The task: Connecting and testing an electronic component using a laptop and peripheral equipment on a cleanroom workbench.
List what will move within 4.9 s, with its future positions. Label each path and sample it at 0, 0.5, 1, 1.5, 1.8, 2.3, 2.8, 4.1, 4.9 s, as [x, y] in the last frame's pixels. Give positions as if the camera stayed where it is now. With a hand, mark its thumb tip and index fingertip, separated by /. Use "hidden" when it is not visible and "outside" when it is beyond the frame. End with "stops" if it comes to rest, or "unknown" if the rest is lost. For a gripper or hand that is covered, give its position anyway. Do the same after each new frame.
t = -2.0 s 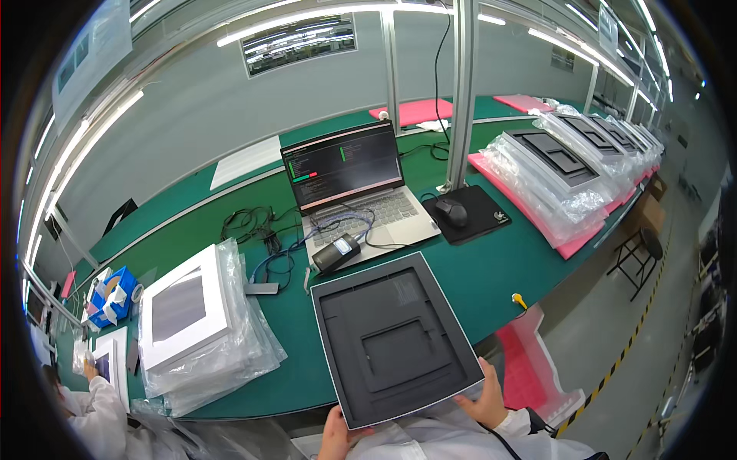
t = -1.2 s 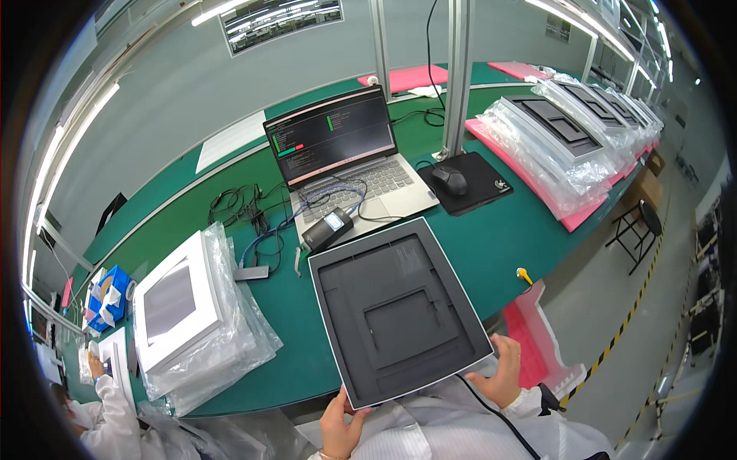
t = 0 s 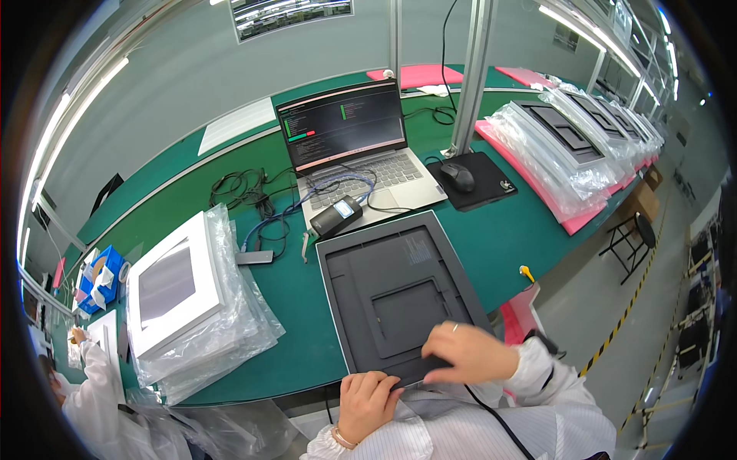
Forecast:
white display frame housing: [330, 308] [334, 308] [335, 309] [340, 309] [340, 309] [343, 315] [334, 319] [344, 315] [345, 316]
left hand: [400, 392]/[395, 382] [402, 391]/[398, 381] [403, 391]/[398, 381] [408, 391]/[405, 382] [400, 387]/[392, 371] [344, 343]/[334, 319] [333, 349]/[324, 323] [346, 361]/[341, 326] [345, 361]/[338, 326]
right hand: [429, 378]/[434, 355] [412, 292]/[387, 250] [413, 288]/[380, 250] [421, 289]/[388, 255] [422, 291]/[388, 257] [421, 289]/[389, 256] [414, 292]/[380, 260] [326, 259]/[320, 258] [329, 257]/[320, 257]

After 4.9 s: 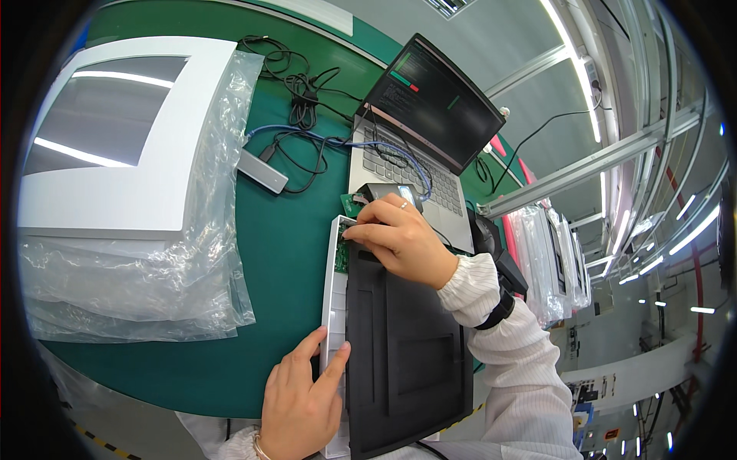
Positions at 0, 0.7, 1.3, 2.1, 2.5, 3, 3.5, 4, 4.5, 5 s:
right hand: [361, 242]/[353, 236] [362, 242]/[352, 234] [370, 245]/[352, 238] [487, 232]/[498, 221] [466, 227]/[480, 220] [462, 234]/[469, 225] stops

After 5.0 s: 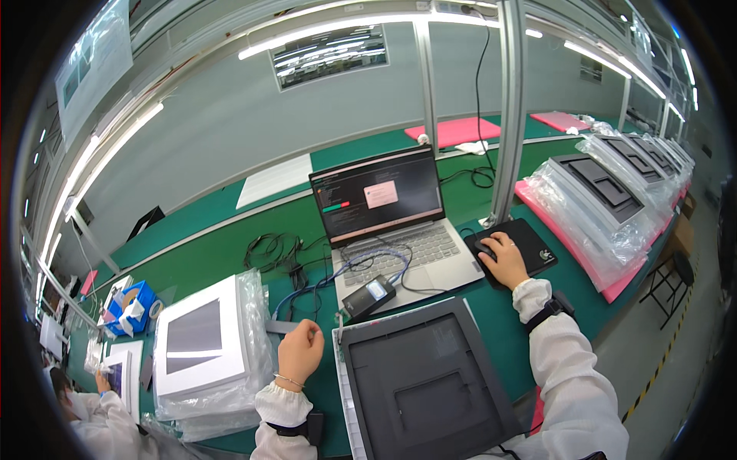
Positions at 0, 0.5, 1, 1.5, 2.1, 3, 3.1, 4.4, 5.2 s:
white display frame housing: [347, 393] [347, 403] [350, 408] stops
left hand: [316, 331]/[315, 331] [332, 356]/[337, 351] [335, 352]/[338, 350] [340, 355]/[338, 353] [344, 357]/[339, 356] [339, 352]/[336, 351] stops
right hand: [482, 256]/[485, 243] [481, 255]/[485, 239] [389, 360]/[374, 349] [360, 369]/[363, 367] [357, 376]/[364, 371] stops

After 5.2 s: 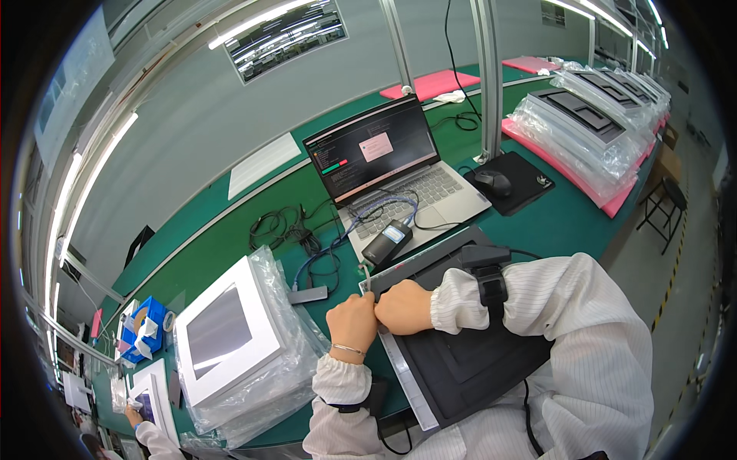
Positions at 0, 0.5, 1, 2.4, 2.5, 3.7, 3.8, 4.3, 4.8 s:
left hand: [370, 307]/[367, 307] [366, 304]/[367, 301] [354, 290]/[359, 288] [353, 289]/[353, 287] [354, 290]/[353, 288] [367, 301]/[358, 286] stops
right hand: [390, 323]/[393, 316] [447, 205]/[437, 189] [445, 191]/[440, 174] [443, 197]/[441, 185] stops

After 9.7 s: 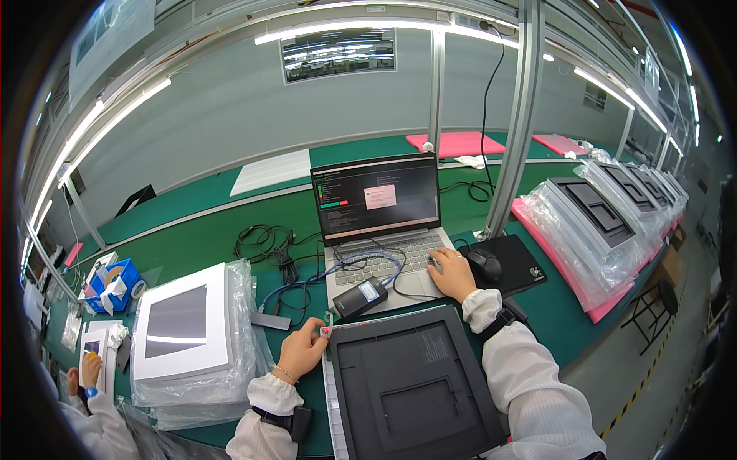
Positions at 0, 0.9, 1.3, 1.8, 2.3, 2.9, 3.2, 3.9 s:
left hand: [325, 339]/[322, 328] [324, 337]/[321, 329] [318, 331]/[317, 324] [321, 362]/[321, 354] [331, 367]/[329, 354] [336, 369]/[327, 367] [335, 365]/[327, 364] [304, 342]/[311, 331]
right hand: [430, 269]/[431, 253] [429, 269]/[431, 257] [413, 299]/[397, 277] [349, 353]/[320, 334] [342, 357]/[314, 335] [329, 357]/[309, 336] [332, 357]/[311, 338] [436, 259]/[437, 238]

